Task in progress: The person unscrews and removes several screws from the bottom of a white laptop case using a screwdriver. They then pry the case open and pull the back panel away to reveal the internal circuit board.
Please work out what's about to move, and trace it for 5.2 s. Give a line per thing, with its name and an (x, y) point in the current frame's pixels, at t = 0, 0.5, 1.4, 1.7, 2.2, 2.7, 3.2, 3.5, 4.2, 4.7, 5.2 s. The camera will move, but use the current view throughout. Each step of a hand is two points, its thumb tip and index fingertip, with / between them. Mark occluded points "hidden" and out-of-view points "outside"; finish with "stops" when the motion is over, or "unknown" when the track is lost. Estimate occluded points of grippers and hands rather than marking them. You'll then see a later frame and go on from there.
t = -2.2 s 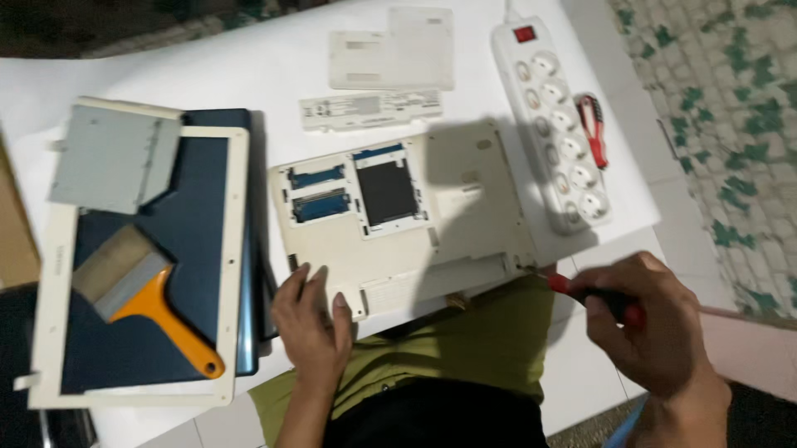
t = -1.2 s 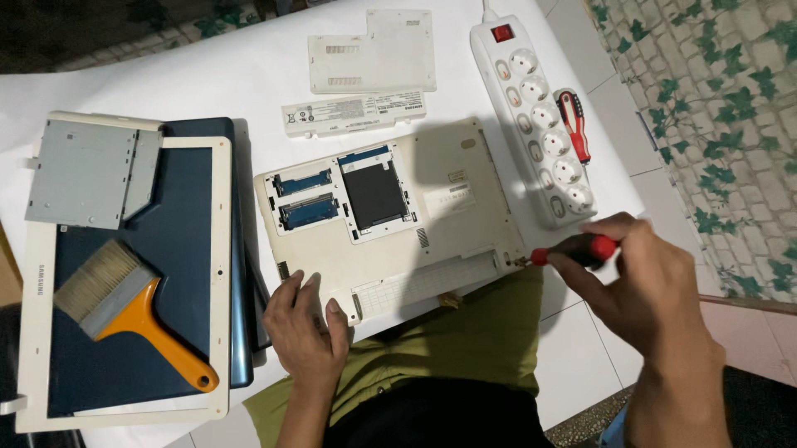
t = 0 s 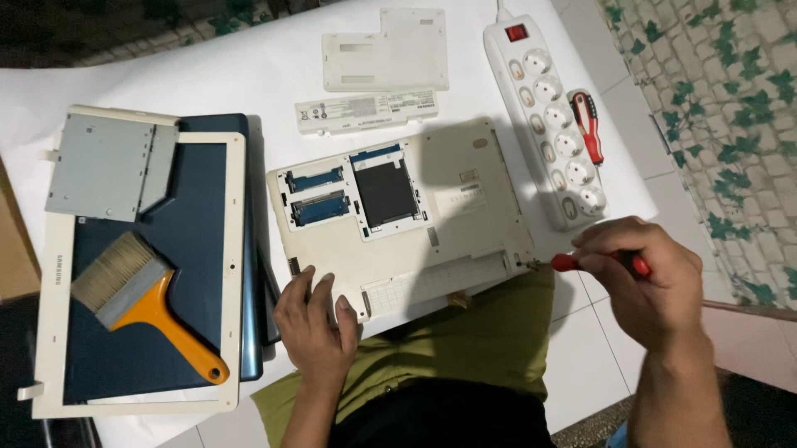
red and black screwdriver: (593, 263) (584, 253) (589, 256) (584, 240) (604, 250) (596, 250) (588, 266) (587, 270) (588, 270) (580, 258) (572, 246)
left hand: (338, 296)/(330, 277) (338, 297)/(331, 278) (338, 296)/(331, 278) (338, 296)/(331, 277) (337, 295)/(331, 278) (338, 295)/(331, 276) (338, 294)/(332, 277) (338, 294)/(332, 276) (338, 294)/(332, 277) (349, 299)/(333, 275) (530, 276)/(543, 235)
right hand: (589, 247)/(597, 253) (591, 264)/(593, 228) (582, 250)/(607, 240) (604, 245)/(610, 215) (610, 240)/(644, 234) (611, 235)/(637, 238) (587, 265)/(614, 273) (589, 271)/(612, 279) (591, 270)/(612, 278) (591, 258)/(594, 251) (604, 244)/(578, 227)

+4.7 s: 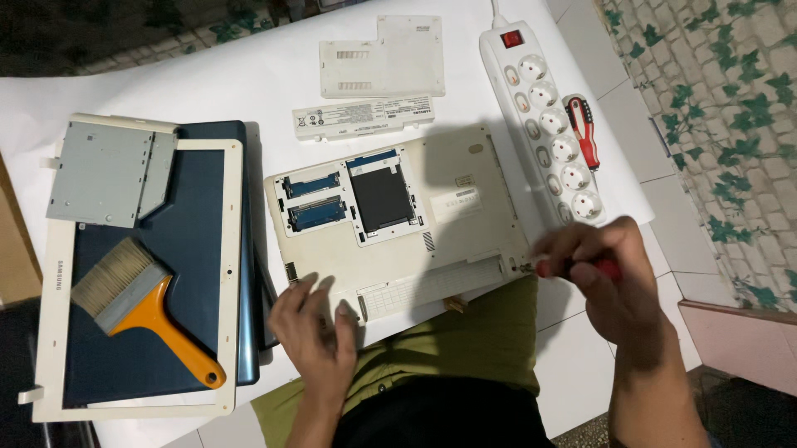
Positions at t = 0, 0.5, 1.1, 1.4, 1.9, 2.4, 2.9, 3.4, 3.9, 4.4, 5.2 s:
red and black screwdriver: (572, 268) (563, 256) (558, 247) (575, 245) (582, 263) (582, 270) (588, 266) (560, 260) (567, 258) (562, 266) (557, 266)
left hand: (345, 306)/(329, 283) (524, 284)/(536, 244) (589, 266)/(555, 235) (603, 256)/(632, 221) (609, 272)/(618, 250) (624, 292)/(606, 251) (515, 288)/(505, 250) (513, 277)/(507, 250) stops
right hand: (582, 268)/(586, 261) (594, 254)/(569, 237) (548, 261)/(549, 274) (553, 263)/(550, 268) (547, 269)/(556, 268) (548, 265)/(552, 257) (601, 262)/(602, 249) (605, 279)/(546, 259) (564, 260)/(553, 229) (570, 283)/(527, 247) (567, 274)/(526, 246)

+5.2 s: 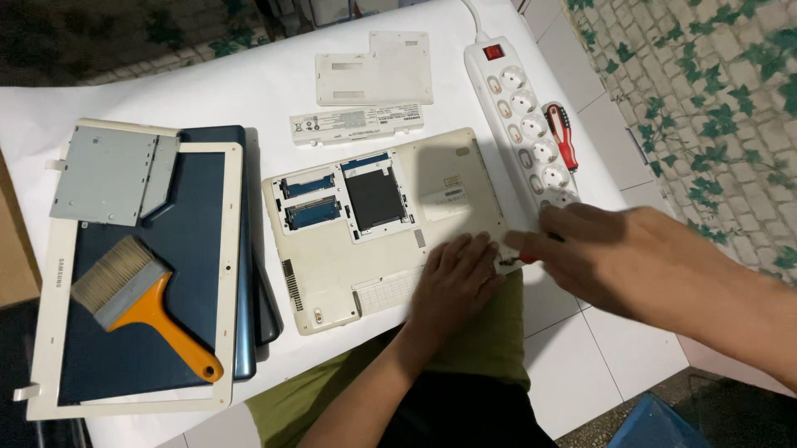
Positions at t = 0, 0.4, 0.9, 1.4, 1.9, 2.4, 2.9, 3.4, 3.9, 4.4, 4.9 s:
right hand: (547, 262)/(508, 236) (548, 279)/(503, 233) (547, 266)/(521, 221) (549, 263)/(521, 226) (557, 265)/(539, 242) (560, 267)/(547, 247) (564, 265)/(552, 235) (559, 265)/(550, 237) (559, 265)/(549, 237) (561, 273)/(534, 250) (587, 281)/(536, 272)

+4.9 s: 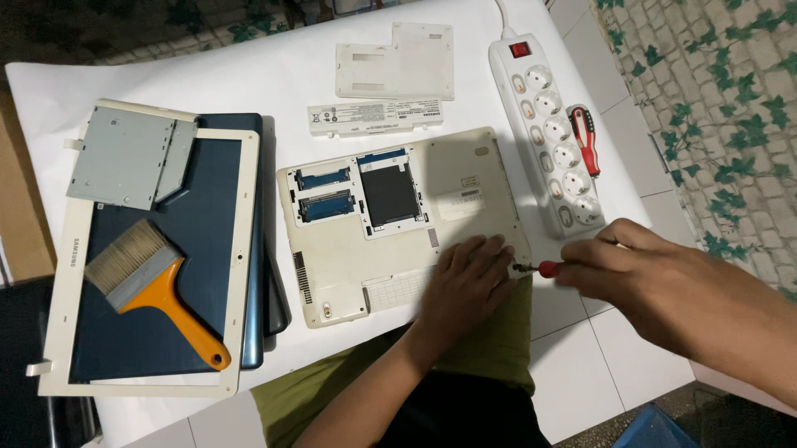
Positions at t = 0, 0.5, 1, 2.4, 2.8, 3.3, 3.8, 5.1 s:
red and black screwdriver: (565, 269) (573, 259) (574, 261) (568, 263) (565, 262) (568, 263) (573, 262) (621, 280)
left hand: (512, 278)/(509, 251) (514, 278)/(521, 264) (518, 279)/(517, 257) (517, 283)/(515, 258) (517, 281)/(516, 257) (517, 281)/(515, 257) (517, 281)/(515, 257) (489, 252)/(523, 228)
right hand: (606, 295)/(552, 282) (577, 279)/(567, 228) (586, 279)/(580, 254) (566, 274)/(566, 243) (584, 279)/(546, 242) (567, 284)/(552, 263) (583, 282)/(562, 260) (612, 281)/(659, 275)

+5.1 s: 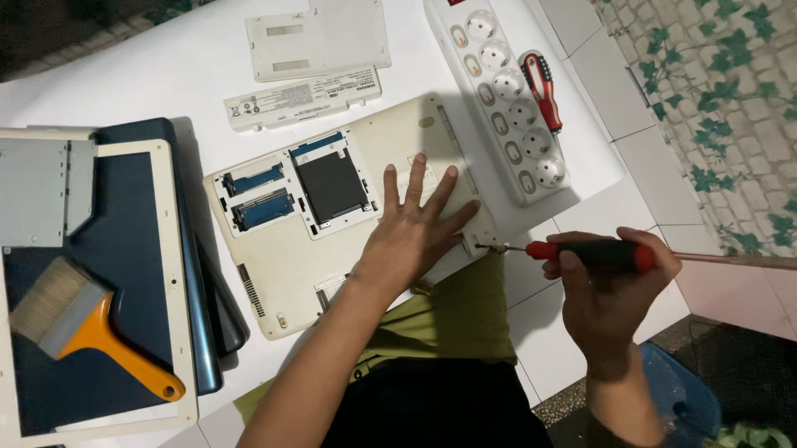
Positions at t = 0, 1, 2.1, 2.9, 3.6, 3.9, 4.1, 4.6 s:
red and black screwdriver: (580, 254) (529, 253) (538, 227) (529, 236) (535, 231) (528, 236) (533, 231) (526, 247)
left hand: (449, 232)/(480, 203) (484, 250)/(483, 245) (478, 249)/(487, 240) (483, 257)/(492, 231) (476, 250)/(490, 237) (482, 255)/(489, 239) (482, 256)/(490, 240) (483, 253)/(494, 233)
right hand: (570, 256)/(620, 244) (519, 263)/(526, 218) (551, 217)/(562, 198) (541, 225)/(535, 207) (551, 219)/(533, 196) (544, 226)/(525, 198) (547, 229)/(546, 186) (543, 248)/(511, 212)

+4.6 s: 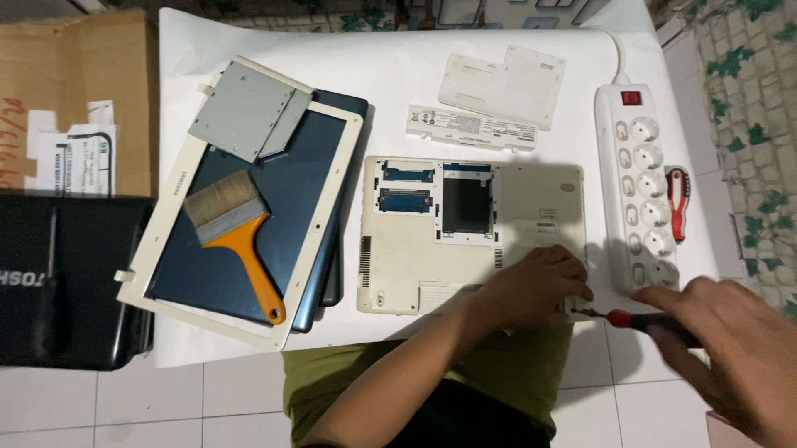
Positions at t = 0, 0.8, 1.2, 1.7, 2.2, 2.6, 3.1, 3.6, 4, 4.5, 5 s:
red and black screwdriver: (643, 322) (648, 312) (646, 316) (647, 304) (645, 322) (633, 315) (627, 311) (643, 334) (647, 331) (658, 338) (655, 332)
left hand: (569, 317)/(587, 303) (558, 309)/(589, 295) (562, 310)/(589, 296) (583, 314)/(586, 310) (573, 313)/(574, 307) (579, 311)/(573, 305) (580, 320)/(576, 309) (579, 328)/(593, 303) (562, 305)/(596, 291) (570, 313)/(584, 309) (585, 320)/(586, 314)
right hand: (659, 329)/(640, 287) (658, 325)/(649, 274) (669, 321)/(625, 268) (635, 307)/(674, 314) (570, 310)/(618, 302) (584, 306)/(597, 315) (587, 308)/(588, 302) (589, 312)/(622, 309) (594, 315)/(613, 306) (583, 309)/(631, 288) (665, 331)/(685, 332)

